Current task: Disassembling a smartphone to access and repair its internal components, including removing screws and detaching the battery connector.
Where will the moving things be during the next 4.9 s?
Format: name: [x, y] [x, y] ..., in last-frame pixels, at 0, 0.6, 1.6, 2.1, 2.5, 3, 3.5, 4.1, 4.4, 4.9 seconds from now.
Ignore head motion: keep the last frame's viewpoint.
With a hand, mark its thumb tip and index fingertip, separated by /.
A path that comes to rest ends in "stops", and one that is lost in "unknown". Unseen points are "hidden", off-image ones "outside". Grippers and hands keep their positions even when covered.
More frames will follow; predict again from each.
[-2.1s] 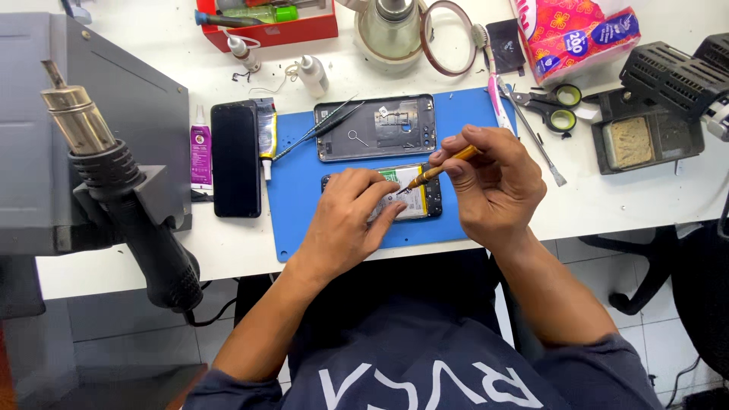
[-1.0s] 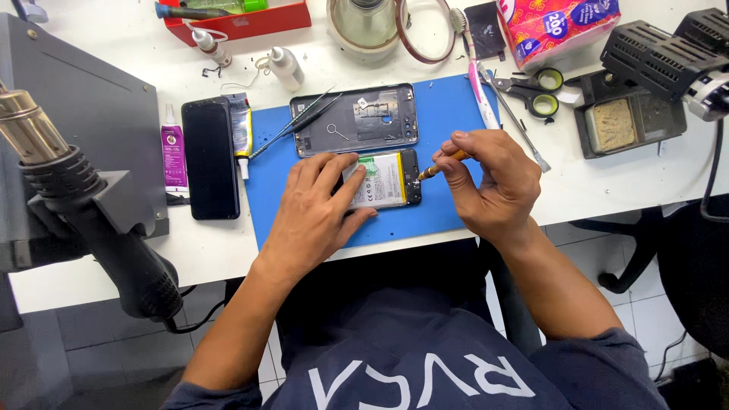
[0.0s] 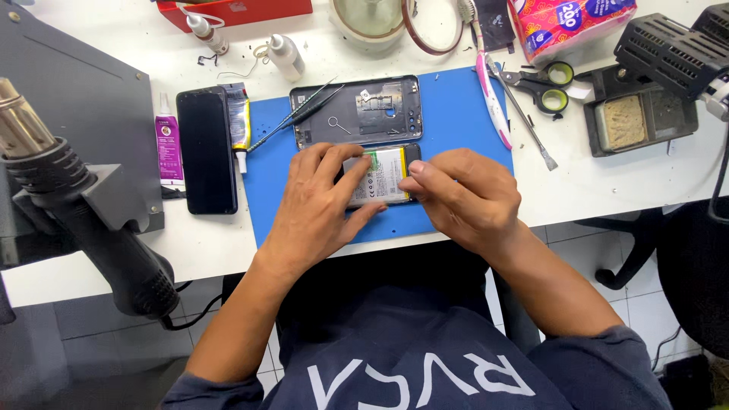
gold precision screwdriver: [412, 180] [424, 176] [418, 173] [416, 175] [425, 171] [420, 164] [419, 168] [431, 160] [435, 159] [406, 150]
left hand: [378, 201]/[371, 160] [439, 184]/[430, 168] [339, 204]/[324, 157] [339, 213]/[325, 152] [338, 209]/[322, 150] [337, 208]/[322, 150] [338, 207]/[323, 153] [340, 206]/[324, 152] [339, 207]/[324, 152] [368, 184]/[368, 181]
right hand: [410, 175]/[407, 168] [430, 171]/[421, 164] [424, 170]/[409, 149] [410, 179]/[406, 155] [419, 170]/[409, 147] [417, 167]/[408, 141] [412, 175]/[407, 144] [422, 165]/[423, 136] [427, 163]/[430, 134] [407, 148]/[428, 103]

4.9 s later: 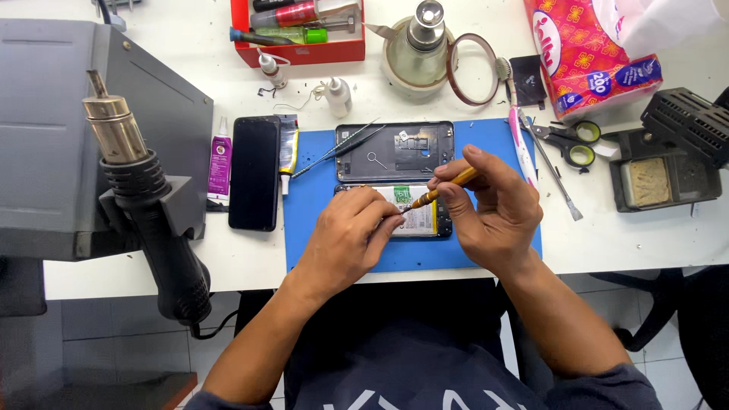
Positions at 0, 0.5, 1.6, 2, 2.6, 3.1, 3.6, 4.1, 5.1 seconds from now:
gold precision screwdriver: [442, 189] [410, 172] [374, 178] [372, 177] [359, 182] [343, 175] [357, 160] [343, 184] [349, 182]
left hand: [400, 217]/[399, 214] [361, 198]/[355, 182] [361, 230]/[346, 186] [359, 230]/[345, 185] [356, 221]/[348, 184] [358, 188]/[358, 183] [367, 178]/[355, 176] [356, 191]/[351, 184] [342, 200]/[351, 187]
right hand: [442, 188]/[467, 149] [404, 173]/[421, 132] [372, 179]/[365, 160] [374, 179]/[367, 160] [361, 179]/[346, 161] [350, 175]/[330, 162] [364, 163]/[330, 164] [355, 180]/[329, 169] [358, 179]/[333, 154]

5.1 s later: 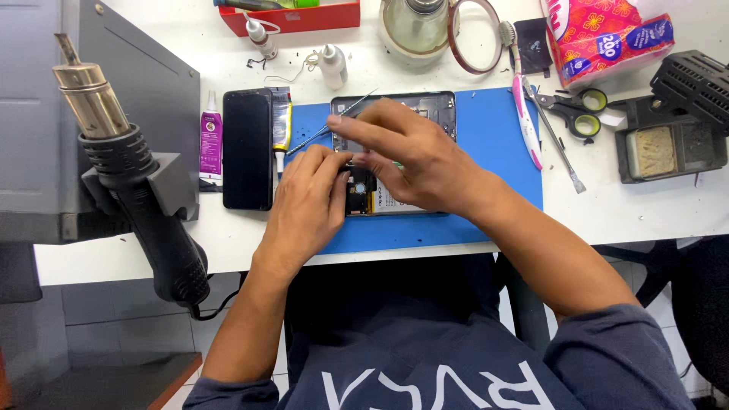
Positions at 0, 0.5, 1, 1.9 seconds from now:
gold precision screwdriver: [351, 154] [363, 142] [424, 126] [484, 171]
left hand: [343, 174]/[352, 160] [349, 174]/[351, 157] [373, 168]/[366, 173] [419, 210]/[422, 175]
right hand: [360, 151]/[333, 123] [368, 149]/[351, 105] [407, 136]/[424, 75] [469, 173]/[484, 134]

